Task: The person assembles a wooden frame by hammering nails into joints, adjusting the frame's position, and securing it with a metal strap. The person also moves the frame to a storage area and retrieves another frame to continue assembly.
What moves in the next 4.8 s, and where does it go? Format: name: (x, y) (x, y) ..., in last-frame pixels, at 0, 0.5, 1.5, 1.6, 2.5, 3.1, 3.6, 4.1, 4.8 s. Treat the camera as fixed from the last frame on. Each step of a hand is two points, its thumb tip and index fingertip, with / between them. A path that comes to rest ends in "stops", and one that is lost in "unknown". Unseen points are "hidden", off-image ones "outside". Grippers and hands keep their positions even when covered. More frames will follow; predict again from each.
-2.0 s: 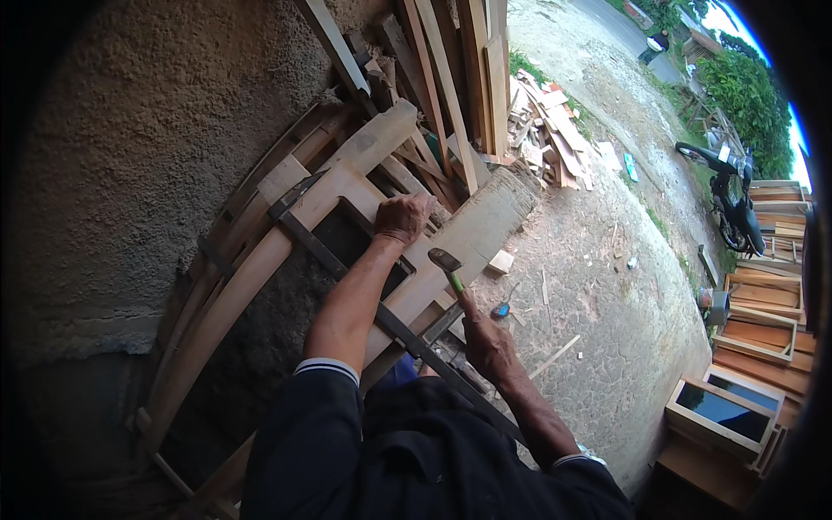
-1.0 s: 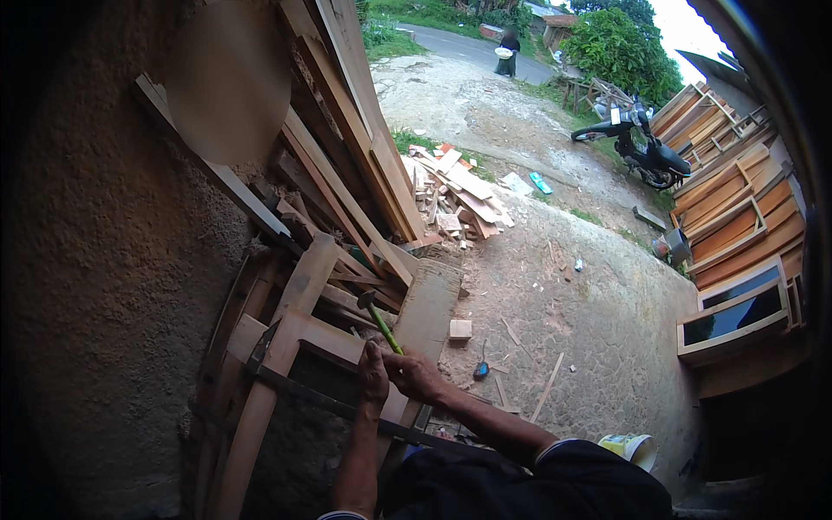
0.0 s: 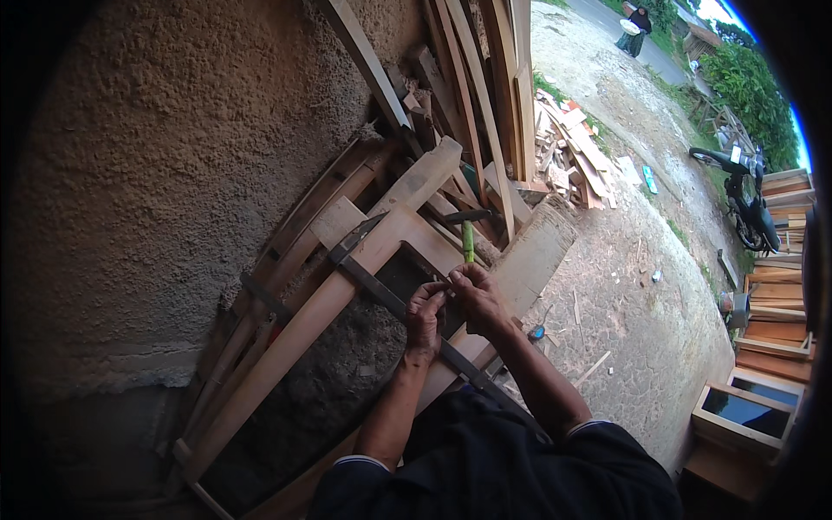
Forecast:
hammer with green handle: (468, 242) (455, 235) (456, 234) (453, 232) (433, 232) (432, 225) (436, 229) (429, 229) (428, 228)
left hand: (435, 286)/(444, 286) (436, 284)/(433, 282) (407, 232)/(405, 231) (408, 232)/(406, 231) (411, 228)/(409, 228) (417, 228)/(413, 226) (399, 216)/(399, 215) (393, 218)/(391, 217) (392, 220)/(391, 217)
right hand: (453, 272)/(453, 275) (441, 283)/(445, 278) (464, 279)/(465, 243) (463, 279)/(463, 243) (463, 277)/(448, 236) (457, 271)/(446, 231) (454, 269)/(452, 233) (451, 276)/(443, 236) (455, 277)/(445, 240)

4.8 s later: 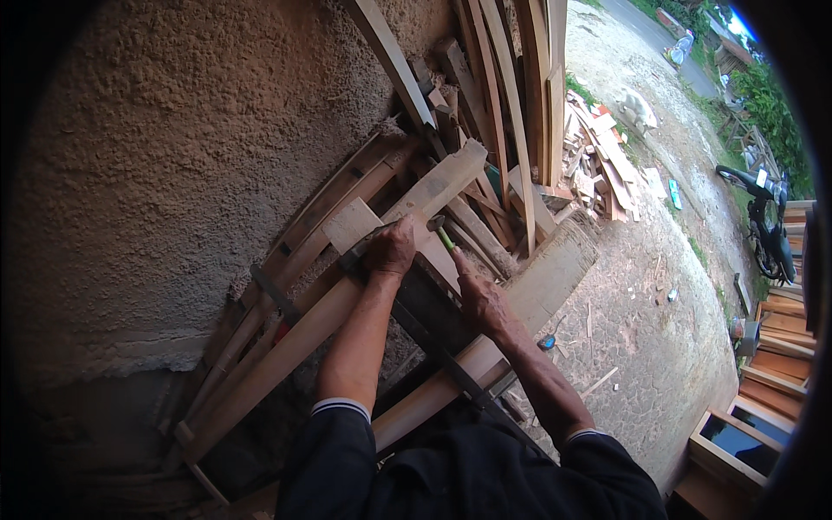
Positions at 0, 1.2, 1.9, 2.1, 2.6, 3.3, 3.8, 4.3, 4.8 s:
hammer with green handle: (445, 239) (462, 244) (501, 264) (494, 260) (447, 243) (443, 237) (440, 233) (452, 236) (439, 234)
right hand: (468, 292)/(462, 253) (477, 289)/(479, 253) (496, 291)/(504, 291) (489, 288)/(499, 288) (477, 282)/(458, 248) (475, 274)/(456, 240) (475, 268)/(455, 239) stops

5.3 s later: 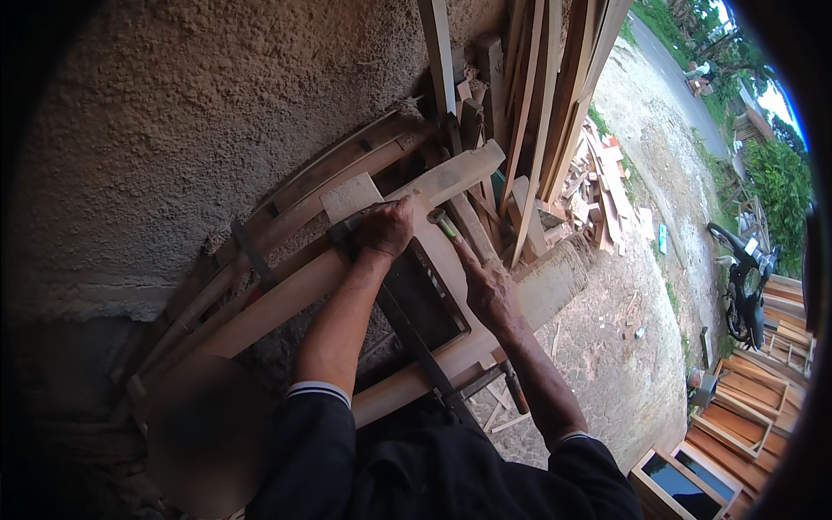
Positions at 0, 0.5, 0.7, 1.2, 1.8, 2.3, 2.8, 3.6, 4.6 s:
hammer with green handle: (447, 229) (452, 222) (455, 224) (426, 225) (436, 220) (441, 218) (448, 210) (466, 223) (439, 234)
left hand: (406, 208)/(407, 204) (410, 206)/(407, 205) (417, 203)/(413, 206) (424, 234)/(433, 246) (410, 245)/(421, 250) (410, 251)/(415, 253) (414, 252)/(416, 242) (408, 227)/(408, 225) (410, 226)/(410, 223)
right hand: (477, 271)/(461, 234) (480, 273)/(463, 233) (462, 266)/(449, 242) (429, 273)/(425, 261) (426, 254)/(427, 263) (426, 254)/(427, 256) (431, 248)/(435, 250) (453, 258)/(450, 253) (456, 287)/(453, 248)

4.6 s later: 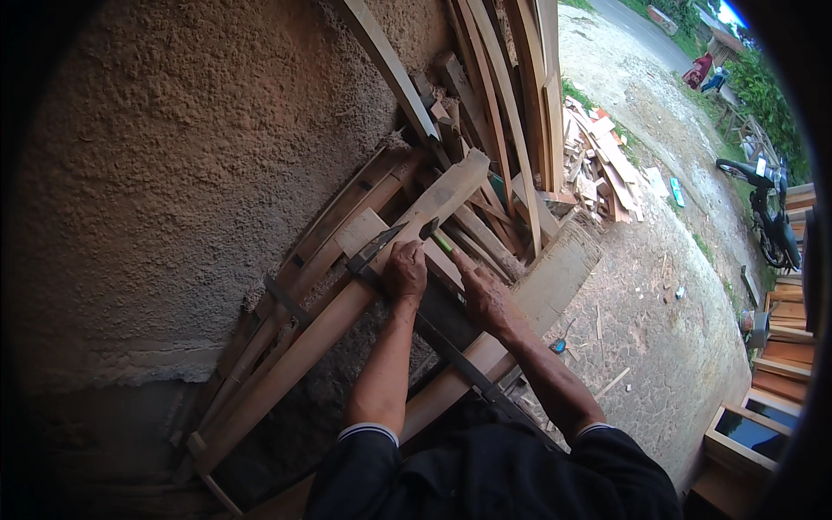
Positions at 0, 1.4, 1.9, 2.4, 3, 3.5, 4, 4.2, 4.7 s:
hammer with green handle: (443, 244) (478, 258) (467, 260) (466, 263) (459, 244) (442, 248) (439, 245) (437, 249) (441, 240)
left hand: (418, 246)/(419, 243) (396, 224)/(388, 231) (396, 218)/(388, 229) (397, 218)/(388, 230) (398, 219)/(390, 230) stops
right hand: (471, 289)/(459, 253) (480, 289)/(487, 271) (476, 296)/(478, 266) (469, 297)/(473, 270) (476, 288)/(472, 249) (471, 290)/(455, 251) stops

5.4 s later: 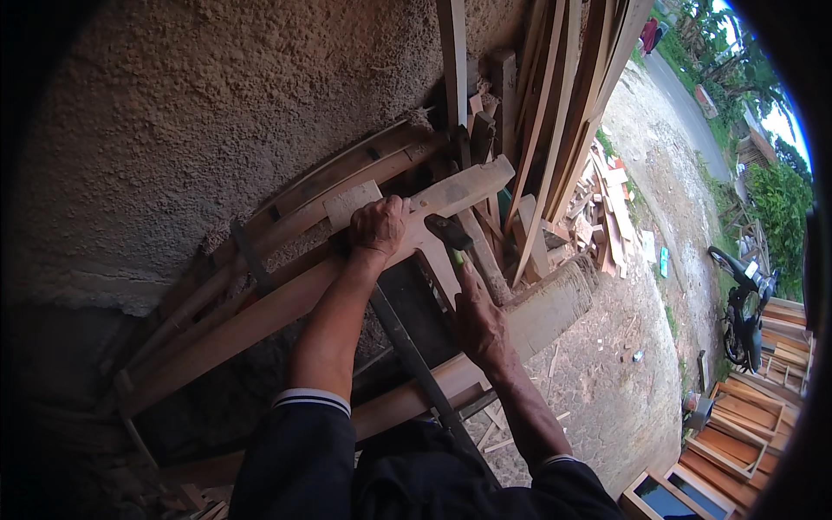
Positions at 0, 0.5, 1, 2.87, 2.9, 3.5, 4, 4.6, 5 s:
hammer with green handle: (458, 253) (443, 247) (441, 253) (475, 208) (474, 207) (457, 204) (472, 214) (472, 244) (439, 238)
left hand: (407, 203)/(395, 211) (407, 202)/(396, 212) (408, 199)/(396, 208) (395, 234)/(395, 232) (396, 232)/(396, 230) (423, 231)/(426, 234) (417, 228)/(415, 226) stops
right hand: (460, 301)/(462, 259) (459, 301)/(457, 257) (461, 300)/(451, 255) (447, 239)/(449, 238) (446, 237)/(449, 236) (431, 228)/(430, 233) (447, 241)/(452, 227) (465, 295)/(489, 254) (450, 294)/(454, 251)

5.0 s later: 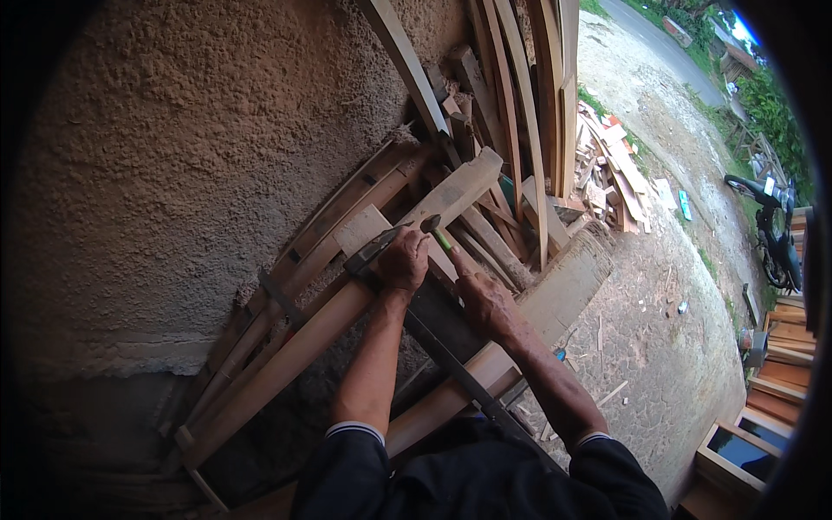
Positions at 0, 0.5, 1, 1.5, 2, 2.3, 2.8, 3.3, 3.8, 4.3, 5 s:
hammer with green handle: (442, 240) (447, 236) (443, 237) (438, 237) (458, 236) (456, 235) (441, 237) (442, 246) (472, 237) (582, 276) (585, 301)
left hand: (425, 239)/(424, 236) (422, 234)/(421, 231) (406, 222)/(402, 225) (409, 220)/(402, 225) (409, 221)/(403, 226) (406, 222)/(402, 225) (406, 221)/(402, 225) (406, 222)/(402, 225) (404, 220)/(399, 225) (396, 209)/(398, 222) (491, 293)/(523, 299)
right hand: (466, 290)/(459, 249) (471, 289)/(464, 246) (471, 288)/(459, 246) (468, 286)/(458, 243) (468, 285)/(462, 241) (467, 281)/(464, 240) (471, 286)/(460, 244) (473, 288)/(460, 246) (497, 284)/(492, 248) (568, 302)/(586, 283) (540, 330)/(534, 318)

